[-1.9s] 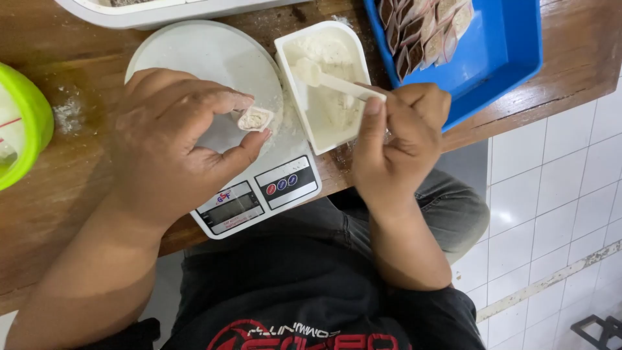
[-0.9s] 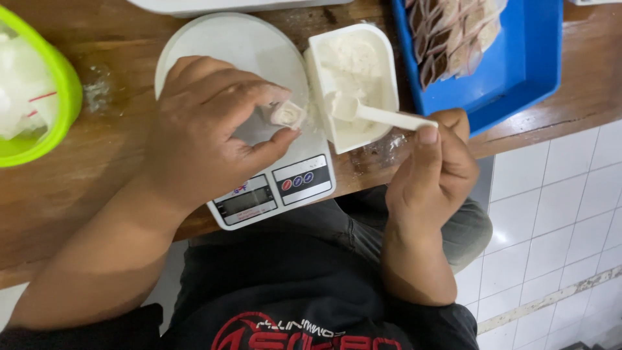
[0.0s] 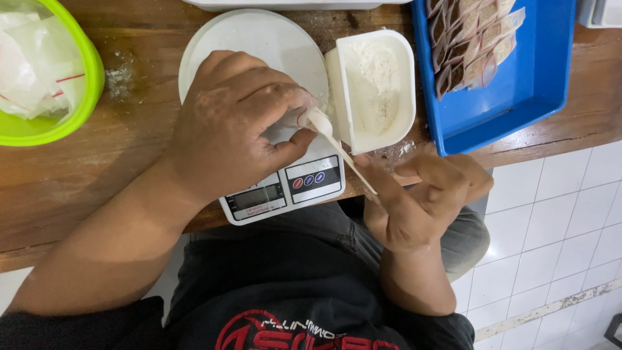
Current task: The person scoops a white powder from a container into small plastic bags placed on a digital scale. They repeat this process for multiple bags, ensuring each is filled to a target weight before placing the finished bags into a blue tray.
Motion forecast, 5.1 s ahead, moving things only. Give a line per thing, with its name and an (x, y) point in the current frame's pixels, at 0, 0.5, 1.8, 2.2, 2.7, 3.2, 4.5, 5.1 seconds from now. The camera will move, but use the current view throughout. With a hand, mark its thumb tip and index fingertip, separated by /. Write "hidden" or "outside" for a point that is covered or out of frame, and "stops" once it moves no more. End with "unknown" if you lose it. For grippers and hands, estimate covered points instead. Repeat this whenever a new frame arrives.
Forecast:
white plastic measuring spoon: (340, 151) (408, 144) (356, 120) stops
small zip bag with red stripe: (301, 119) (305, 111) (317, 140) (339, 133) (543, 109) (384, 152) (310, 122) (307, 121)
left hand: (315, 128)/(305, 107) (312, 117)/(298, 101) (323, 144)/(315, 123) (326, 151)/(325, 115) (325, 135)/(313, 107) (342, 178)/(338, 133) (327, 131)/(304, 108) (324, 129)/(301, 109)
right hand: (376, 184)/(361, 157) (450, 170)/(431, 142) (339, 140)/(326, 140) (378, 150)/(368, 144) (577, 129)/(574, 133) (434, 177)/(403, 167) (359, 135)/(367, 138) (348, 134)/(355, 140)

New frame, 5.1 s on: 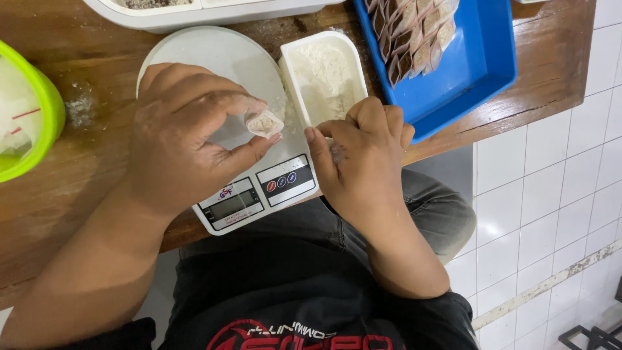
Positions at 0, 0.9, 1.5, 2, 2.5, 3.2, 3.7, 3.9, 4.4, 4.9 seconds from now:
white plastic measuring spoon: (310, 113) (330, 101) (328, 96) (346, 104) (330, 135) (310, 142) (298, 147) (304, 156) (357, 112) (320, 101)
left hand: (281, 129)/(254, 113) (283, 128)/(260, 115) (282, 128)/(255, 112) (285, 137)/(259, 111) (289, 143)/(264, 115) (289, 134)/(272, 123) (290, 134)/(273, 120) (292, 135)/(277, 118) (287, 129)/(266, 111) (282, 130)/(264, 107)
right hand: (307, 131)/(317, 136) (342, 116)/(341, 107) (349, 115)/(345, 104) (384, 120)/(385, 105) (373, 145)/(375, 135) (362, 161)/(346, 154) (338, 172)/(340, 172) (335, 186)/(336, 172) (387, 135)/(393, 129) (332, 117)/(337, 116)

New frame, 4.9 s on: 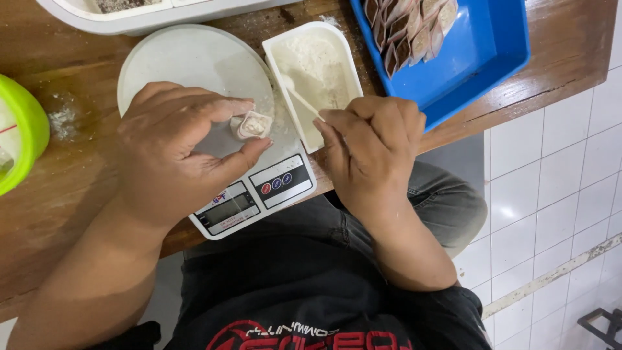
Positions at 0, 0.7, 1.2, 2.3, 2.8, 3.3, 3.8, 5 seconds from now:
white plastic measuring spoon: (304, 102) (307, 90) (317, 111) (338, 122) (330, 124) (295, 142) (279, 161) (304, 164)
left hand: (269, 133)/(246, 110) (263, 127)/(249, 111) (269, 132)/(247, 115) (270, 134)/(249, 116) (271, 139)/(247, 112) (271, 139)/(246, 112) (268, 139)/(241, 99) (267, 135)/(239, 97)
right hand: (319, 119)/(325, 116) (341, 97)/(329, 107) (344, 114)/(338, 120) (378, 106)/(384, 134) (392, 111)/(391, 138) (337, 145)/(347, 161) (306, 177)/(312, 183) (349, 198)/(344, 170)

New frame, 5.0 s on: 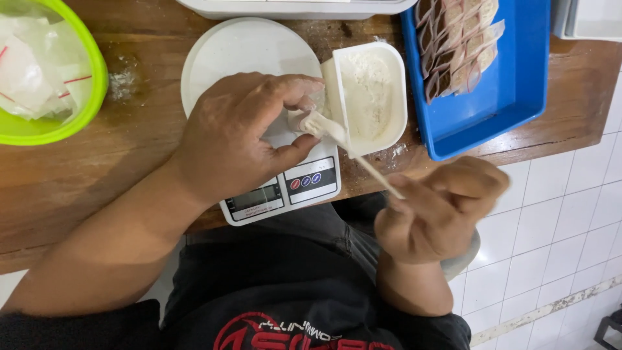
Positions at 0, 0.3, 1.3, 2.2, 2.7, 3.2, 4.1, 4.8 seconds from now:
white plastic measuring spoon: (362, 160) (369, 131) hidden hidden hidden hidden hidden hidden
left hand: (320, 131)/(312, 90) (315, 123)/(311, 80) (323, 135)/(321, 93) (316, 126)/(308, 85) (319, 123)/(312, 78) (312, 113)/(285, 121) (311, 109)/(300, 118) (304, 125)/(308, 80)
right hand: (404, 197)/(396, 173) (396, 151)/(397, 142) (333, 134)/(328, 129) unknown

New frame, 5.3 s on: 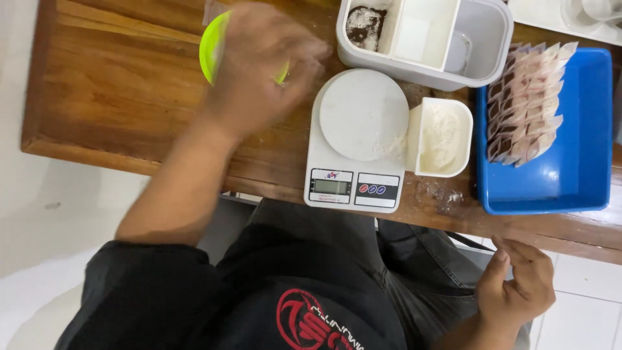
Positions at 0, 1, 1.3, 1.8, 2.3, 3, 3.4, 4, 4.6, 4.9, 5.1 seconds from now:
small zip bag with red stripe: hidden hidden (242, 37) (335, 102) (465, 235) (472, 249) (453, 236) (443, 230) (433, 223) (429, 224) (425, 224)
left hand: (314, 58)/(320, 50) (226, 26)/(230, 36) (222, 35)/(236, 18) (315, 82)/(310, 78) (454, 214)/(455, 209) (467, 259)/(487, 237) (442, 246)/(479, 232) (435, 232)/(450, 224) (430, 225)/(439, 219) (427, 227)/(441, 218) (425, 228)/(438, 219)
right hand: (507, 247)/(497, 238) (495, 241)/(478, 239) (492, 241)/(476, 239) (472, 249)/(466, 244) (442, 235)/(472, 210) (448, 256)/(470, 234) (436, 248)/(463, 222) (429, 236)/(453, 219) (424, 228)/(441, 217) (422, 233)/(431, 224) (422, 233)/(432, 224)

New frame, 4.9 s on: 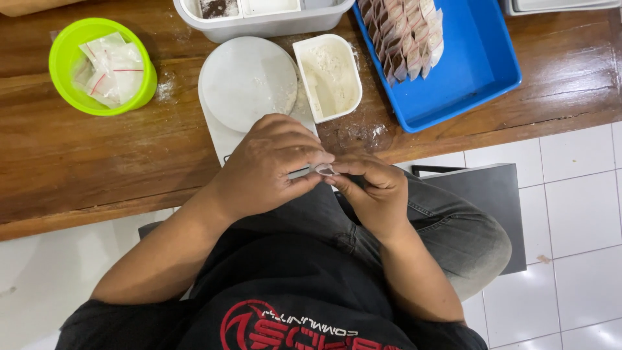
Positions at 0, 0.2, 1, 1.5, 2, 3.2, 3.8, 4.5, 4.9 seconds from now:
white plastic measuring spoon: (315, 95) (315, 95) (315, 95) (315, 95) hidden (313, 76) (314, 83) (311, 64) (308, 67)
small zip bag with red stripe: (326, 170) (324, 172) (324, 166) (272, 60) (259, 66) (264, 72) stops
left hand: (327, 173)/(331, 160) (327, 175)/(331, 161) (331, 175)/(330, 153) (281, 70)/(274, 49) (270, 72)/(259, 53) (272, 71)/(263, 59) (276, 74)/(267, 63) stops
right hand: (323, 181)/(327, 168) (325, 181)/(329, 169) (332, 175)/(338, 161) (349, 128)/(331, 118) (328, 114)/(315, 97) (331, 88)/(326, 84) (327, 88)/(322, 90) (326, 66)/(313, 76) (344, 66)/(320, 74)

